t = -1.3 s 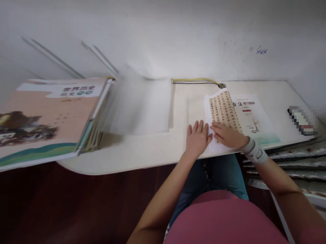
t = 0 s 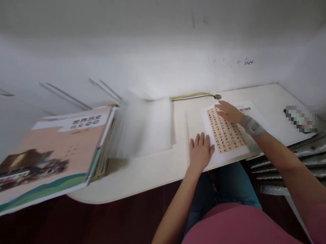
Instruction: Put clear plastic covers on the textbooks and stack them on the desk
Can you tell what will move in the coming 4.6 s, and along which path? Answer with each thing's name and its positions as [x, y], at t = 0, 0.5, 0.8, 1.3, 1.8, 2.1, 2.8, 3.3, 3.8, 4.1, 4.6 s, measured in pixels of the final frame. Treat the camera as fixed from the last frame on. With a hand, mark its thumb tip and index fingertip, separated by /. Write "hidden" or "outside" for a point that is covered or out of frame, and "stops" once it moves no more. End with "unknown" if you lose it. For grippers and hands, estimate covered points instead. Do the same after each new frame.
left hand: [212, 146]/[207, 136] [207, 143]/[198, 133] [196, 148]/[187, 139] [216, 148]/[213, 137] [230, 148]/[227, 139] [226, 147]/[223, 138] [241, 143]/[230, 131] [240, 150]/[225, 136] [248, 146]/[236, 134] [244, 147]/[232, 136] [188, 146]/[180, 135]
right hand: [217, 114]/[214, 108] [226, 140]/[225, 124] [225, 143]/[223, 126] [226, 141]/[223, 127] [242, 131]/[240, 124] [242, 131]/[241, 124] [240, 131]/[241, 124] [239, 132]/[241, 124] [239, 132]/[241, 124] [240, 132]/[241, 124] [233, 139]/[229, 129]

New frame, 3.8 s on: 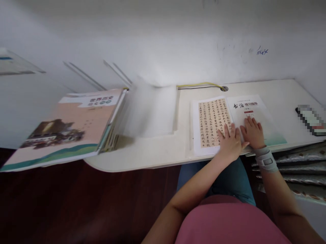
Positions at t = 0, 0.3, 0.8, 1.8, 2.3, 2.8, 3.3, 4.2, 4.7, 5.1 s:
white and green calligraphy textbook: [234, 124] [234, 124] [232, 124] [232, 125] [231, 124] [234, 119] [233, 115] [233, 119] stops
clear plastic book cover: [232, 125] [232, 125] [228, 125] [227, 127] [214, 127] [236, 121] [232, 115] [233, 120] stops
left hand: [248, 142]/[238, 128] [244, 142]/[233, 130] [188, 134]/[182, 122] [179, 134]/[178, 128] [182, 121]/[176, 109] [228, 128]/[222, 113] [207, 104]/[203, 102] [206, 104]/[206, 113] stops
right hand: [242, 126]/[245, 119] [242, 126]/[245, 119] [234, 133]/[231, 123] [216, 121]/[222, 111] [225, 153]/[225, 138] [255, 137]/[258, 126] [259, 116]/[261, 113] [213, 94]/[216, 96] [218, 95]/[215, 95] [213, 94]/[208, 95]

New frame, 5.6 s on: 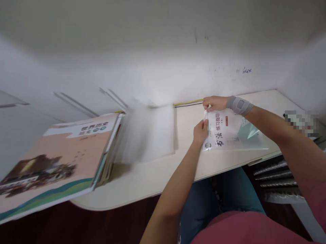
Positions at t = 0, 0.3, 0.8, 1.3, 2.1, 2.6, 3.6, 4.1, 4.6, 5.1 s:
white and green calligraphy textbook: [232, 130] [233, 128] [233, 131] [227, 132] [229, 134] [223, 140] [222, 144] [221, 138] [221, 136] [220, 139]
clear plastic book cover: [232, 130] [233, 128] [233, 131] [227, 132] [229, 134] [223, 140] [222, 144] [221, 138] [221, 136] [220, 139]
left hand: [207, 120]/[207, 127] [211, 123]/[206, 123] [210, 128]/[209, 124] unknown
right hand: [207, 109]/[209, 111] [210, 100]/[210, 101] [252, 121]/[251, 121] [250, 111]/[248, 112] [244, 111]/[240, 108] [233, 114]/[228, 113] [229, 121]/[228, 116] [230, 118]/[227, 114] [239, 113]/[239, 114] [235, 115]/[238, 116]

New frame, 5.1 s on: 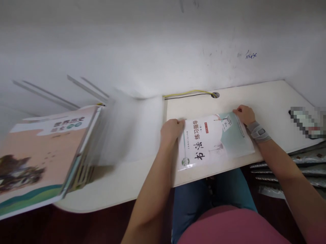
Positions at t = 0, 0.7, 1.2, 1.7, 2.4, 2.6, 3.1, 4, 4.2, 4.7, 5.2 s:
white and green calligraphy textbook: [214, 140] [216, 140] [227, 130] [251, 99] [258, 100] stops
clear plastic book cover: [214, 140] [216, 140] [227, 130] [251, 99] [258, 100] stops
clear plastic book cover: hidden hidden hidden hidden hidden [131, 134] [130, 135] [130, 135] [128, 135] [145, 147] [194, 144]
left hand: [183, 121]/[180, 127] [199, 133]/[191, 123] [211, 143]/[204, 130] [247, 108]/[238, 100] [233, 128]/[231, 123] [189, 143]/[191, 137] [156, 143]/[159, 137] [141, 153]/[148, 149] [143, 150]/[147, 150] [178, 141]/[179, 142] [142, 174]/[143, 163]
right hand: [234, 110]/[237, 112] [236, 110]/[236, 111] [238, 130]/[232, 124] [229, 154]/[226, 149] [232, 153]/[228, 148] [231, 153]/[228, 149] [233, 153]/[230, 147] [214, 161]/[210, 155] [213, 161]/[210, 155] [195, 170]/[206, 145] [264, 145]/[259, 138]

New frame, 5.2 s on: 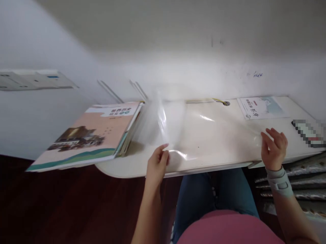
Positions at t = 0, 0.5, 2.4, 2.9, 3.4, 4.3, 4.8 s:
clear plastic book cover: [209, 130] [219, 135] stops
pink world history workbook: [92, 134] [92, 134] [203, 145] [230, 144] [214, 126] [206, 134] [205, 134]
left hand: [167, 151]/[167, 145] [173, 157]/[173, 150] [188, 175]/[198, 165] [245, 177]/[246, 158] [210, 149]/[208, 138] [196, 154]/[187, 143] [180, 157]/[177, 148]
right hand: [264, 141]/[260, 134] [264, 154]/[257, 148] [232, 147]/[219, 136] [235, 166]/[237, 151] [241, 132]/[232, 133] [213, 160]/[212, 144] [215, 159]/[211, 151]

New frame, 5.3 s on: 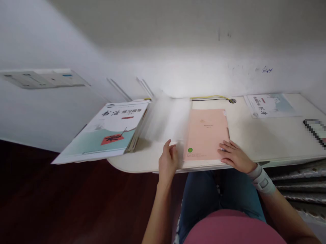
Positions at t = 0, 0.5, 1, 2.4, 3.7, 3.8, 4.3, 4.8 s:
pink world history workbook: [207, 134] [206, 133] [207, 133] [214, 131] [217, 132] [217, 132] [219, 133] [220, 134]
left hand: [174, 149]/[170, 140] [207, 149]/[194, 139] [199, 151]/[188, 144] [246, 151]/[242, 137] [249, 150]/[247, 140] [249, 150]/[247, 140] [250, 153]/[247, 141] [251, 153]/[250, 143]
right hand: [222, 161]/[215, 153] [220, 157]/[219, 144] [221, 157]/[219, 145] [252, 140]/[250, 130] [250, 155]/[252, 138] stops

